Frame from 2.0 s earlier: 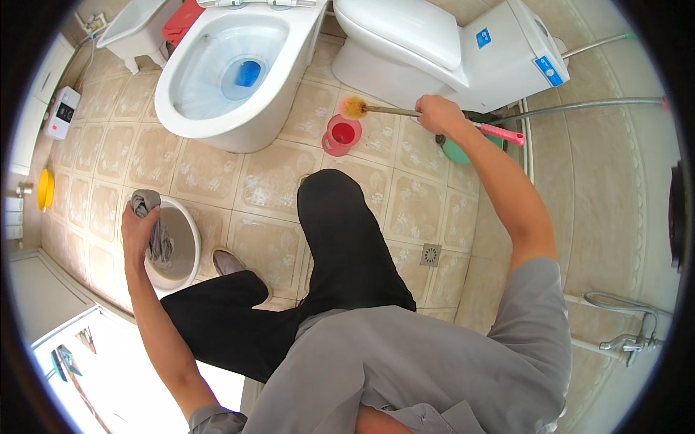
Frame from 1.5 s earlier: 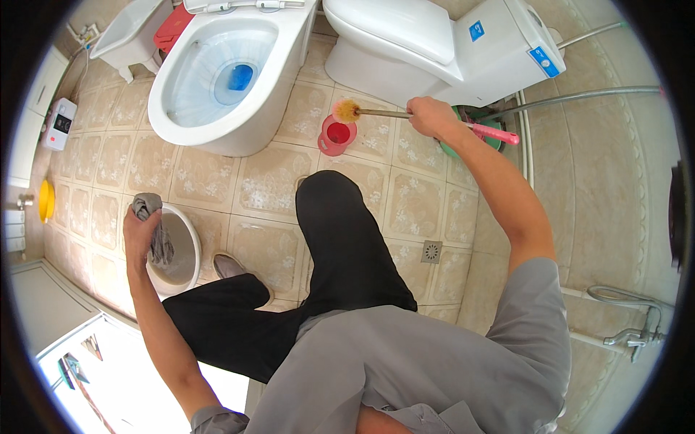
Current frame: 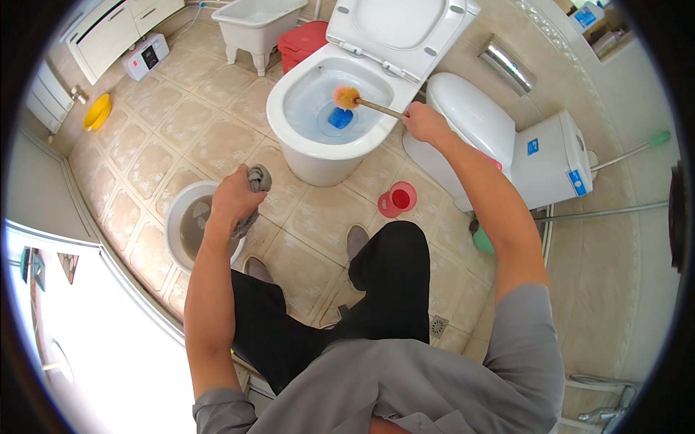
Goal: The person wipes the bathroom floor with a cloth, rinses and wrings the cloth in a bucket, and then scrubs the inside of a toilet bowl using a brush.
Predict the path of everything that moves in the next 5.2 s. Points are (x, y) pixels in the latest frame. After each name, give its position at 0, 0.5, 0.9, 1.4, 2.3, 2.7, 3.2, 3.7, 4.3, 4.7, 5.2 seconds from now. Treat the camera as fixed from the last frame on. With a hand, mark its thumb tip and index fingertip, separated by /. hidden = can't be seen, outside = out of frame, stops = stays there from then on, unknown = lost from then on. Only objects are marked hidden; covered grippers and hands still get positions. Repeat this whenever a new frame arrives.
toilet brush with pink handle: (410, 120) (409, 120) (409, 116) (386, 133) (360, 135) (355, 141) (353, 125) (391, 115) (371, 87) (371, 65) (362, 71)
gray cloth: (252, 195) (291, 192) (337, 206) (329, 208) (318, 212) (317, 212) (313, 211) (321, 205) stops
left hand: (262, 192)/(246, 178) (287, 201)/(280, 183) (330, 215)/(330, 199) (318, 215)/(320, 200) (308, 219)/(308, 204) (305, 218)/(304, 203) (303, 217)/(305, 202) (311, 212)/(312, 196) stops
right hand: (408, 120)/(412, 119) (413, 120)/(405, 116) (427, 121)/(426, 122) (400, 141)/(401, 141) (374, 145)/(379, 150) (362, 148)/(364, 155) (360, 136)/(364, 142) (404, 121)/(397, 116) (392, 81)/(393, 82) (387, 62)/(389, 64) (374, 65)/(376, 67)

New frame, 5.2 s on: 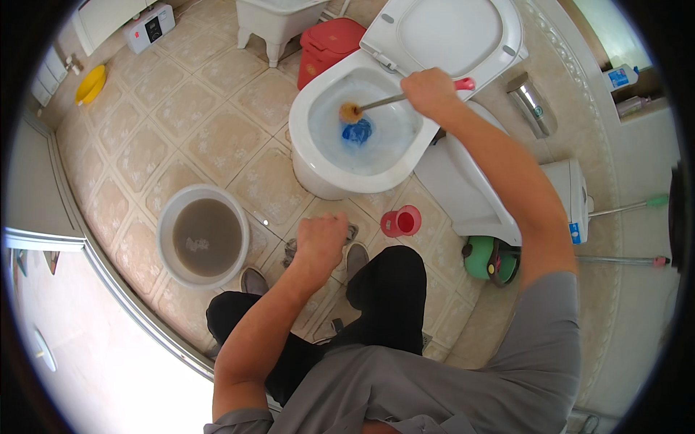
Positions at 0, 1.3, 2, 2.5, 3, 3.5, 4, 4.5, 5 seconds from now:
toilet brush with pink handle: (404, 97) (422, 129) (440, 138) (450, 137) (444, 140) (438, 129) (448, 132) (445, 127) (433, 121)
gray cloth: (346, 234) (350, 230) (332, 246) (200, 213) (252, 314) hidden hidden hidden hidden
left hand: (330, 242)/(335, 228) (333, 238)/(339, 224) (333, 251)/(330, 232) (209, 202)/(197, 183) (250, 299)/(245, 302) (256, 205)/(249, 193) (396, 266)/(397, 265) (371, 241)/(374, 241) (373, 244)/(375, 240)
right hand: (419, 94)/(419, 96) (442, 131)/(442, 130) (449, 134)/(431, 129) (463, 113)/(451, 128) (488, 113)/(480, 135) (466, 98)/(456, 122) (487, 100)/(481, 119) (488, 93)/(480, 117) (465, 86)/(463, 111)

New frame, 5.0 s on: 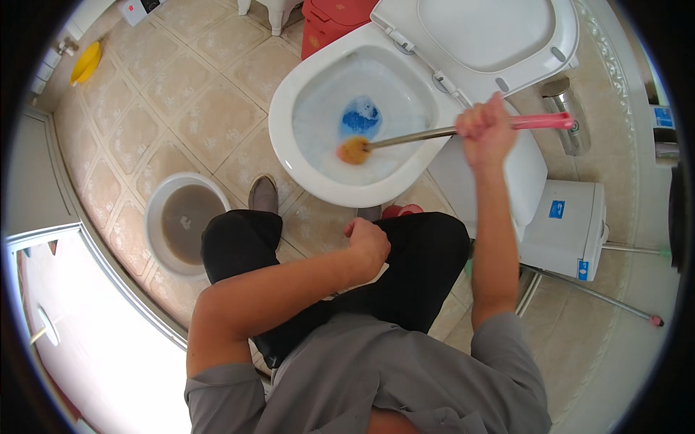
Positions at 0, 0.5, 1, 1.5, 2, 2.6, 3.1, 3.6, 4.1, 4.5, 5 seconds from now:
toilet brush with pink handle: (451, 130) (428, 120) (433, 114) (448, 113) (439, 132) (413, 149) (401, 151) (414, 89) (435, 50) (428, 64) (415, 157)
left hand: (362, 257)/(365, 251) (368, 257)/(371, 252) (377, 253)/(378, 247) (377, 254)/(379, 247) (379, 251)/(379, 246) (379, 253)/(380, 246) (380, 253)/(380, 247) (383, 255)/(380, 250) (384, 256)/(382, 253) (368, 257)/(368, 254) (383, 234)/(383, 233)
right hand: (499, 92)/(492, 124) (459, 83)/(453, 115) (464, 75)/(460, 110) (483, 77)/(478, 108) (461, 119)/(458, 147) (412, 180)/(426, 184) (399, 189)/(415, 187) (423, 66)/(423, 89) (482, 17)/(470, 39) (477, 32)/(463, 50) (483, 167)/(451, 183)

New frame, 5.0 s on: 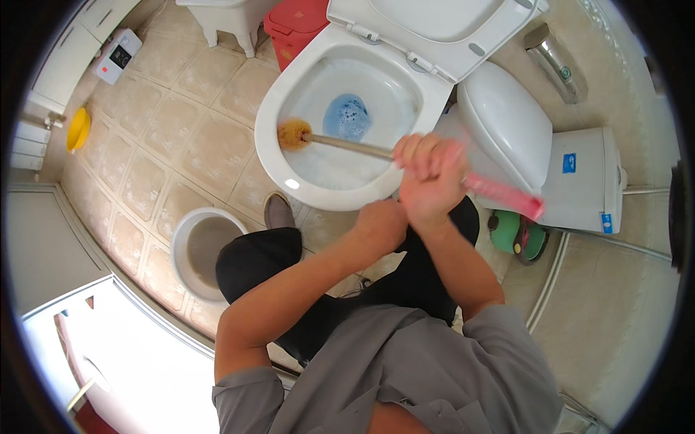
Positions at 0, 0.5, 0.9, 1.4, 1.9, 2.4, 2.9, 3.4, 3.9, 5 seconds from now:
toilet brush with pink handle: (391, 154) (364, 196) (370, 193) (368, 173) (369, 218) (364, 176) (365, 166) (343, 145) (355, 150) (362, 152)
left hand: (392, 227)/(392, 227) (362, 180)/(369, 187) (359, 200)/(369, 203) (369, 277)/(369, 271) (360, 280)/(365, 272) (368, 282)/(371, 277) (366, 282)/(368, 277) (374, 274)/(373, 270) (371, 278)/(372, 274) (368, 280)/(371, 274)
right hand: (463, 147)/(435, 170) (398, 236)/(380, 209) (402, 226)/(381, 213) (387, 203)/(375, 205) (393, 242)/(376, 229) (373, 195)/(368, 199) (374, 187)/(374, 194) (339, 156)/(335, 162) (355, 171)/(355, 176) (369, 186)/(365, 176)

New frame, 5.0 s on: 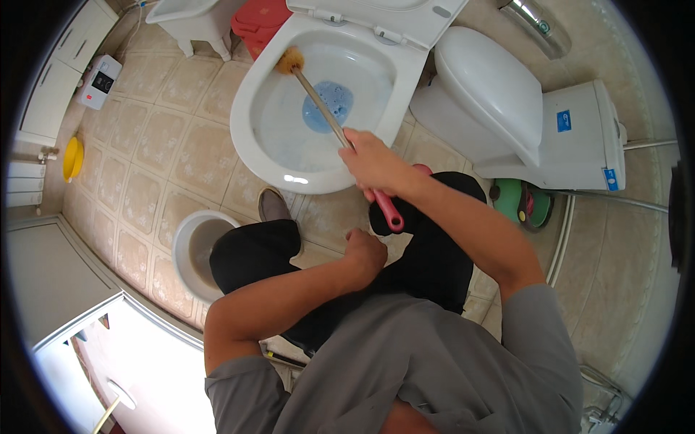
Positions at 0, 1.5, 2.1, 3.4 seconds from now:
toilet brush with pink handle: (338, 130) (407, 78) (389, 60) (409, 86)
left hand: (367, 262)/(369, 256) (372, 246)/(376, 236) (373, 249)/(377, 238) (381, 240)/(383, 233)
right hand: (349, 162)/(345, 154) (435, 96)/(423, 98) (409, 72)/(398, 73) (440, 108)/(429, 104)

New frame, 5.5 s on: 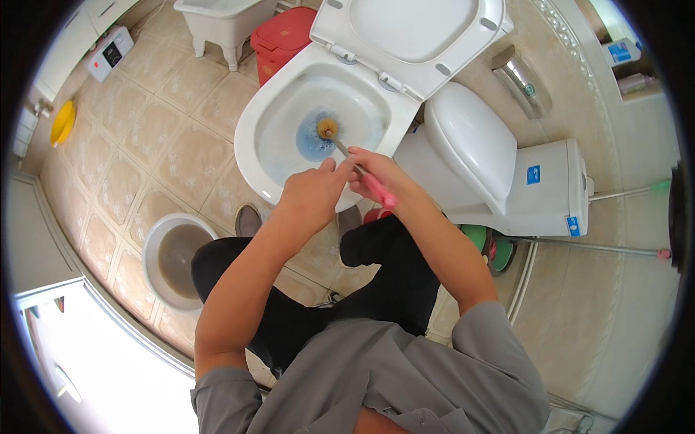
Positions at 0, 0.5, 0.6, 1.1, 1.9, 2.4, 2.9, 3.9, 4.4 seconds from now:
toilet brush with pink handle: (352, 161) (300, 148) (297, 158) (287, 153) (309, 146) (319, 135) (315, 150) (284, 122) (296, 132)
left hand: (335, 198)/(340, 177) (265, 155)/(276, 152) (254, 161)/(268, 156) (226, 161)/(244, 158) (265, 171)/(275, 158) (270, 172)/(281, 157) (277, 179)/(286, 167) (233, 107)/(248, 115) (258, 125)/(276, 128)
right hand: (352, 159)/(343, 154) (323, 128)/(320, 132) (323, 137)/(320, 141) (310, 135)/(309, 137) (323, 124)/(320, 126) (331, 111)/(330, 113) (327, 127)/(325, 129) (295, 127)/(306, 132) (312, 130)/(324, 134)

